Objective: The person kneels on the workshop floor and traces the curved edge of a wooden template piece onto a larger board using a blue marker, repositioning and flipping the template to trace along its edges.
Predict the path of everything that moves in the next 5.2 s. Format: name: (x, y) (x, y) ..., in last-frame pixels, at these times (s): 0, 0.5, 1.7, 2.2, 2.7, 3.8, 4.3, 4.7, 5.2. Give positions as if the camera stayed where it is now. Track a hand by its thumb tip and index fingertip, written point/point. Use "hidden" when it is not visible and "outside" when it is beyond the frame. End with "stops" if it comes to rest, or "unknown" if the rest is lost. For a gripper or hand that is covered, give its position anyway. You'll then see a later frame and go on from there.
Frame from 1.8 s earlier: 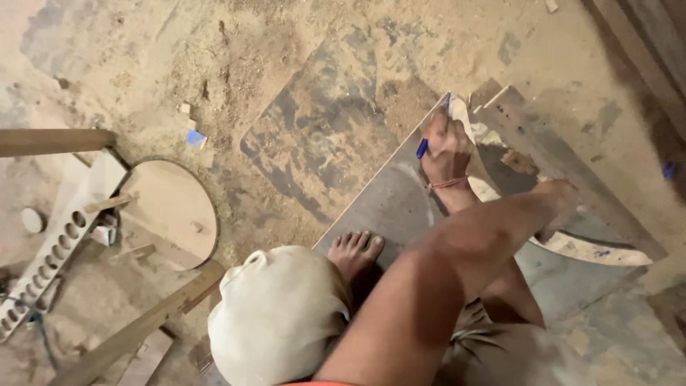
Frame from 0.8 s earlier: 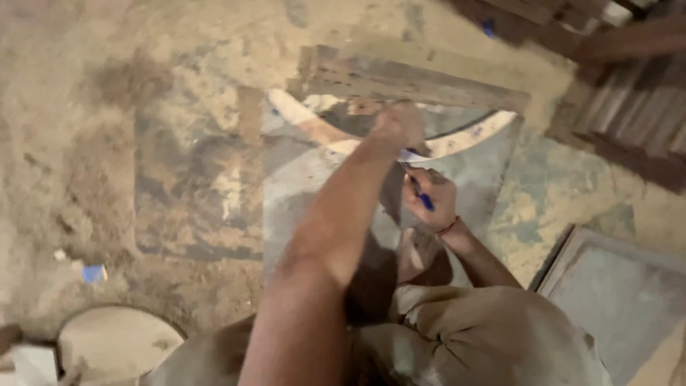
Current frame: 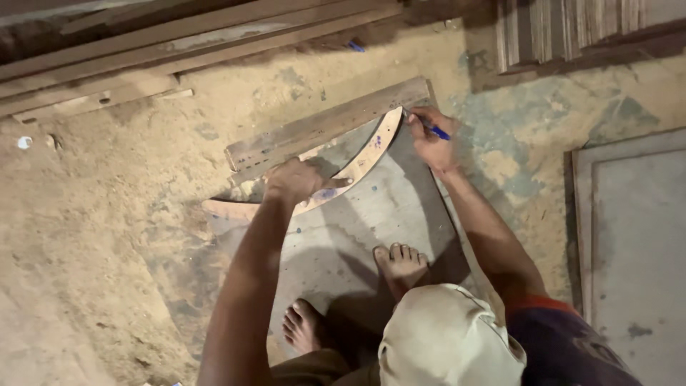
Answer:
curved wooden template: (326, 193) (323, 195) (318, 197) (313, 200) (323, 226) (326, 218) (324, 218) stops
blue marker pen: (431, 127) (405, 172) (413, 142) (408, 135) (416, 173) stops
left hand: (349, 184)/(322, 172) (348, 186)/(321, 175) (260, 203)/(267, 186) (225, 214)/(193, 198) (247, 238)/(207, 230) (253, 238)/(211, 230) (252, 237)/(209, 226) stops
right hand: (411, 115)/(411, 110) (394, 160)/(395, 150) (399, 130)/(406, 112) (386, 124)/(398, 102) (398, 165)/(411, 139) stops

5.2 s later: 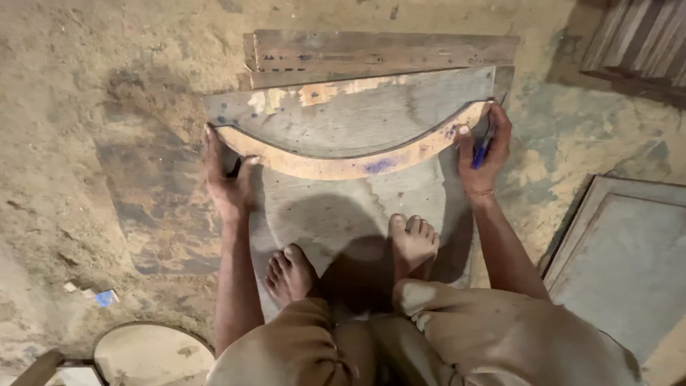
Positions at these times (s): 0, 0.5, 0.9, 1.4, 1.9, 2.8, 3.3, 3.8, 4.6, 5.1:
curved wooden template: (356, 167) (358, 167) (358, 166) (364, 167) (362, 163) (340, 168) (343, 170) (345, 167) (355, 164) (358, 166)
blue marker pen: (482, 149) (485, 148) (484, 147) (484, 146) (483, 146) (217, 94) (292, 132) (377, 144) (488, 73) (512, 56)
left hand: (261, 158)/(207, 129) (261, 159)/(208, 130) (261, 157)/(209, 129) (255, 154)/(226, 135) (391, 203)/(380, 164) (380, 206)/(376, 170) (385, 213)/(379, 180) (387, 210)/(377, 166) (390, 206)/(385, 160) (387, 206)/(385, 161)
right hand: (465, 129)/(492, 107) (464, 128)/(495, 104) (462, 129)/(495, 104) (458, 130)/(492, 103) (459, 128)/(491, 104) (204, 121)/(205, 115) (270, 145)/(268, 139) (364, 158)/(364, 154) (467, 102)/(462, 99) (484, 90)/(480, 85)

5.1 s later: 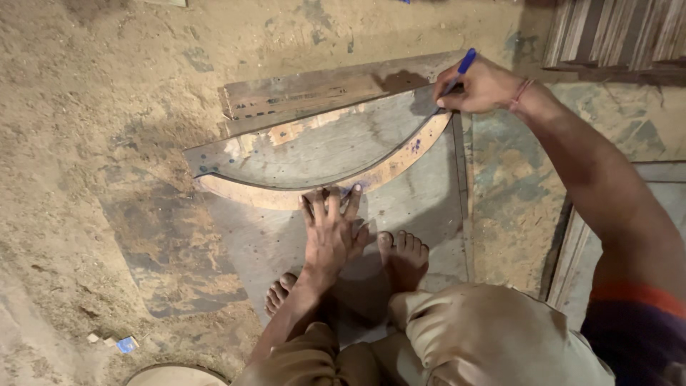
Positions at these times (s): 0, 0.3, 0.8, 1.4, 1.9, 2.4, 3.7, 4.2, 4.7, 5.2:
curved wooden template: (332, 193) (332, 193) (346, 189) (347, 186) (351, 183) (337, 189) (344, 192) (333, 197) (338, 223) (340, 220)
blue marker pen: (460, 71) (509, 79) (413, 242) (238, 241) (242, 239) (419, 209) (459, 191) (456, 152) (457, 188) (456, 187)
left hand: (366, 227)/(356, 185) (363, 229)/(357, 185) (354, 193)/(347, 178) (387, 185)/(367, 170) (386, 186)/(365, 173) (371, 185)/(368, 176) (348, 178)/(373, 163) (245, 191)/(194, 177) (257, 221)/(211, 210) (259, 222)/(209, 211)
right hand: (440, 105)/(437, 101) (479, 106)/(477, 101) (381, 232)/(377, 226) (225, 221)/(205, 209) (241, 223)/(219, 205) (405, 205)/(395, 188) (445, 170)/(445, 155) (440, 125)/(452, 108) (443, 165)/(456, 146) (441, 163)/(452, 149)

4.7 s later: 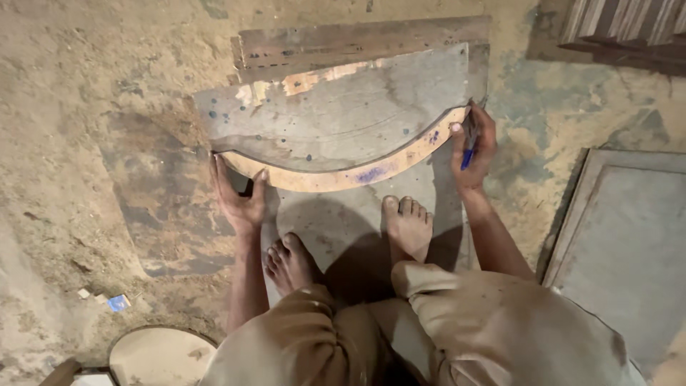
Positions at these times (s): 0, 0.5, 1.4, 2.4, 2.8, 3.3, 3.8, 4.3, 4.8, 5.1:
blue marker pen: (469, 150) (468, 150) (463, 151) (465, 150) (465, 149) (464, 149) (464, 148) (413, 156) (227, 122) (262, 131)
left hand: (264, 173)/(218, 157) (265, 176)/(216, 159) (267, 174)/(216, 156) (263, 173)/(213, 154) (263, 173)/(215, 154) (261, 173)/(214, 156) (375, 210)/(362, 179) (368, 214)/(360, 175) stops
right hand: (457, 126)/(472, 107) (455, 125)/(467, 111) (447, 125)/(462, 111) (447, 126)/(465, 111) (444, 127)/(465, 110) (443, 127)/(463, 111) (444, 127)/(464, 112) (375, 132)/(367, 116) (213, 148)/(213, 143) (243, 149)/(245, 149)

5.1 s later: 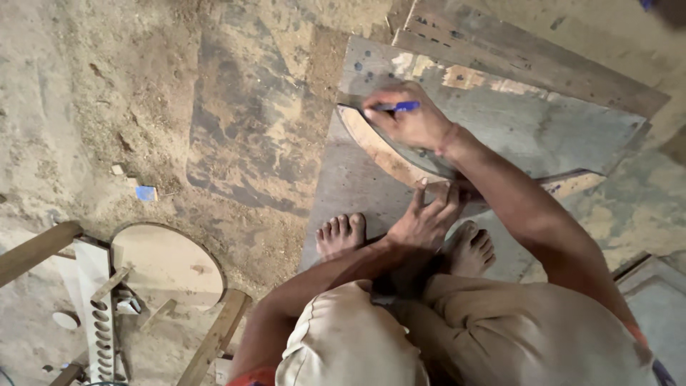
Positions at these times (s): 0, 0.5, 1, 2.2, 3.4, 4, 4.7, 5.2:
curved wooden template: (448, 188) (436, 185) (442, 186) (461, 192) (464, 195) (458, 189) (470, 193) (463, 191)
blue marker pen: (396, 107) (486, 181) (600, 162) (558, 265) (334, 166) (510, 247) (643, 219) (608, 227)
left hand: (448, 232)/(460, 195) (448, 229)/(460, 196) (449, 231)/(461, 195) (440, 201)/(455, 193) (451, 183)/(469, 185) (466, 193)/(464, 183) (462, 178)/(480, 191) (459, 174)/(479, 190)
right hand: (368, 117)/(367, 115) (462, 184)/(461, 179) (580, 176)/(570, 170) (517, 239)/(519, 230) (346, 152)/(340, 125) (499, 229)/(504, 214) (625, 188)/(630, 183) (604, 198)/(607, 193)

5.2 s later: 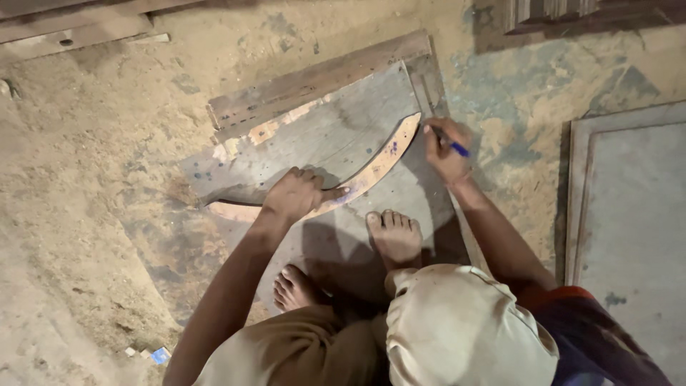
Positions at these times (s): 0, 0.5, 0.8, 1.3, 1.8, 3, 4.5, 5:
curved wooden template: (332, 198) (329, 202) (324, 208) (331, 201) (325, 204) (331, 225) (334, 223) (339, 221)
blue marker pen: (452, 144) (398, 244) (391, 296) (419, 254) (426, 156) (431, 183) (432, 179) (377, 194)
left hand: (315, 190)/(347, 189) (311, 205)/(335, 192) (309, 202)/(323, 179) (235, 212)/(202, 198) (241, 215)/(200, 208) (263, 239)/(217, 230) (366, 251)/(346, 221) (368, 254)/(349, 222)
right hand: (430, 128)/(428, 123) (362, 236)/(358, 231) (354, 297)/(346, 287) (411, 231)/(399, 209) (410, 135)/(421, 115) (413, 160)/(426, 144) (414, 159)/(425, 144) (342, 179)/(336, 167)

